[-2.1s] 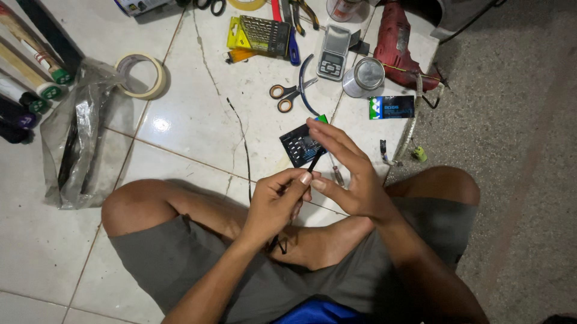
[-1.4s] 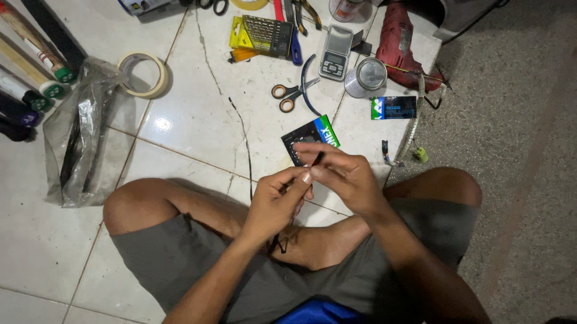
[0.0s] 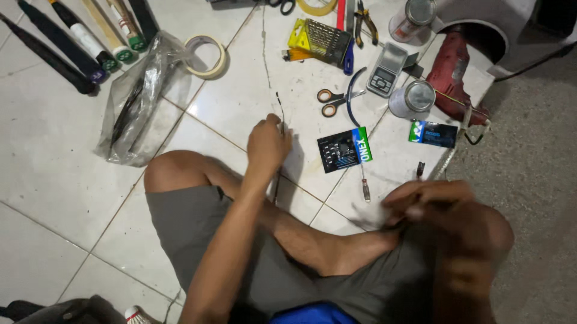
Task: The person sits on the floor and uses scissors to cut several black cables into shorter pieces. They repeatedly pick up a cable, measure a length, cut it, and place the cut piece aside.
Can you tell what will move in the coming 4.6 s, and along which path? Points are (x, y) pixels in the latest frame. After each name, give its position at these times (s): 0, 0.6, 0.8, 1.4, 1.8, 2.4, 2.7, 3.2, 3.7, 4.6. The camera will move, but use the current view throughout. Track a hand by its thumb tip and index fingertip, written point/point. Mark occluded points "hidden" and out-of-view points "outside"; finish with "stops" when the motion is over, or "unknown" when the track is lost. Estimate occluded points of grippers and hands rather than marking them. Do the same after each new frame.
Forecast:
bundle of long black strips: (389, 214) (346, 193) (356, 189) (370, 174) (365, 174) (364, 176) (359, 180) (357, 182) (350, 172) (327, 208)
single thin black strip: (282, 140) (355, 152) hidden hidden hidden hidden hidden hidden hidden hidden
left hand: (287, 131)/(279, 125) (350, 161)/(337, 152) (360, 172)/(344, 163) (365, 163)/(373, 152) (366, 164)/(369, 159) (370, 163)/(373, 161) (372, 166)/(373, 166) (369, 169)/(374, 174) (366, 168)/(368, 169) (295, 236)/(297, 244)
right hand: (405, 215)/(390, 208) (361, 168)/(365, 182) (369, 166)/(370, 177) (391, 162)/(389, 173) (382, 161)/(379, 172) (375, 167)/(369, 166) (373, 167)/(366, 164) (372, 166)/(366, 172) (366, 161)/(362, 164) (387, 150)/(375, 142)

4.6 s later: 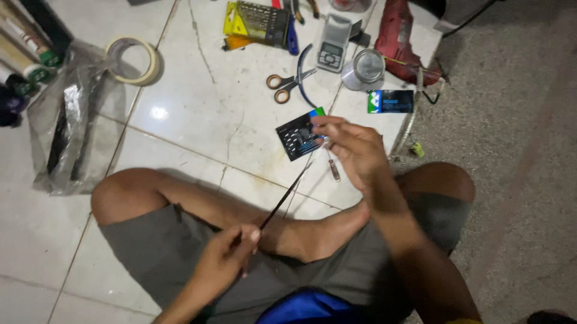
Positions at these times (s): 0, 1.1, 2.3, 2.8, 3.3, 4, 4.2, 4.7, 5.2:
black and orange scissors: (289, 84) (289, 84) (297, 68) (277, 149) (287, 139) (272, 141) (271, 143) (270, 144) (302, 165)
bundle of long black strips: (282, 200) (240, 236) (233, 220) (237, 218) (237, 224) (241, 237) (239, 238) (240, 239) (235, 237)
left hand: (256, 233)/(261, 241) (259, 193)/(254, 153) (238, 161)/(221, 147) (245, 161)/(231, 158) (249, 167)/(234, 165) (259, 197)/(246, 181) (249, 185)/(255, 173) (246, 187)/(261, 175) (240, 185)/(253, 175)
right hand: (329, 130)/(318, 124) (256, 169)/(255, 176) (304, 88)/(303, 86) (287, 158)/(283, 162) (268, 160)/(274, 141) (253, 160)/(272, 138) (252, 162)/(270, 141) (255, 163)/(270, 144) (303, 196)/(306, 176)

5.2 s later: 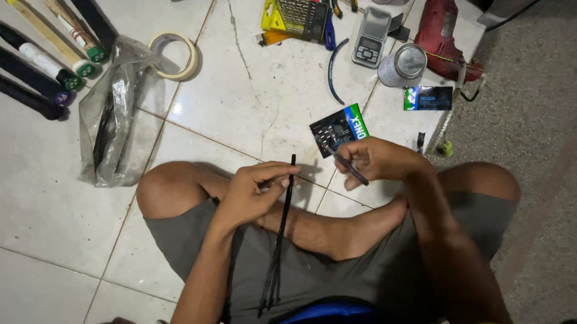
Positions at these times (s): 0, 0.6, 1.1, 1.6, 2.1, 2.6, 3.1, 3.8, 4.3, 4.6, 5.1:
black and orange scissors: (343, 163) (328, 185) (345, 172) (317, 149) (338, 138) (313, 153) (317, 147) (327, 147) (317, 143) (316, 148) (315, 151)
left hand: (284, 182)/(298, 172) (295, 190)/(300, 174) (291, 183)/(295, 164) (300, 188)/(305, 173) (298, 187)/(292, 138) (300, 191)/(283, 131) (292, 170)/(308, 178) (292, 170)/(303, 177) (295, 175)/(304, 181) (294, 182)/(306, 193) (301, 189)/(290, 149)
right hand: (344, 194)/(345, 174) (337, 206)/(348, 190) (347, 196)/(356, 181) (306, 170)/(315, 145) (318, 152)/(328, 135) (296, 175)/(310, 148) (299, 168)/(315, 143) (303, 160)/(319, 142) (299, 162)/(317, 143) (298, 168)/(314, 147) (298, 172)/(312, 149)

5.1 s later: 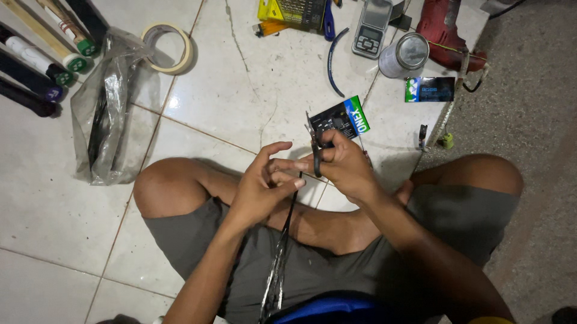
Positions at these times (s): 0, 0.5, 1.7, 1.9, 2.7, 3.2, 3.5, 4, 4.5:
black and orange scissors: (315, 146) (341, 145) (323, 183) stops
left hand: (301, 185)/(289, 144) (300, 178)/(300, 169) (299, 189)/(304, 169) (300, 189)/(305, 170) (299, 187)/(306, 169) (297, 187)/(304, 170) stops
right hand: (298, 167)/(312, 143) (331, 174)/(336, 151) (331, 205)/(343, 189) (329, 205)/(340, 187) stops

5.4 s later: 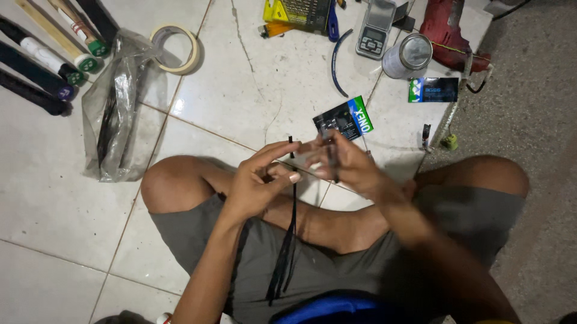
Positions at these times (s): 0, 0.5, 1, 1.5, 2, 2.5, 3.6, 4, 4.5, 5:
black and orange scissors: (330, 155) (318, 156) (331, 145) (329, 143) (331, 145) (333, 141) (341, 140) (333, 147) (326, 144) (324, 144)
bundle of long black strips: (291, 232) (290, 234) (287, 230) (290, 230) (288, 230) (286, 226) (284, 222) stops
left hand: (297, 177)/(296, 144) (302, 184)/(302, 150) (294, 161)/(295, 149) (301, 173)/(277, 158) (303, 165)/(312, 169) (294, 160)/(299, 156) (299, 164)/(304, 160) stops
right hand: (317, 175)/(317, 144) (304, 176)/(310, 149) (308, 164)/(323, 136) (308, 163)/(320, 135) (309, 165)/(321, 135) (309, 160)/(324, 133) (315, 149)/(333, 128) (310, 160)/(328, 134) (304, 159)/(320, 137) (303, 158)/(318, 137)

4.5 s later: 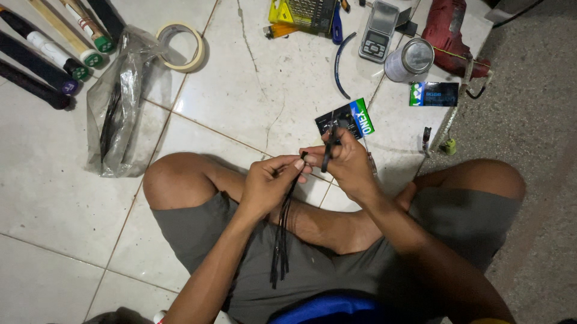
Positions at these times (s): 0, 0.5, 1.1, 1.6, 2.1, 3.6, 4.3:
black and orange scissors: (329, 144) (327, 144) (334, 142) (328, 145) (329, 141) (338, 180) (330, 181)
left hand: (302, 164)/(306, 158) (303, 164)/(307, 158) (312, 181)/(317, 171) (305, 175)/(292, 164) (297, 175)/(297, 168) (304, 184)/(308, 164) (307, 186)/(311, 166)
right hand: (307, 159)/(323, 138) (306, 158)/(321, 137) (311, 159)/(326, 136) (308, 161)/(325, 136) (308, 159)/(325, 136) (346, 204)/(353, 190) (338, 202)/(350, 188)

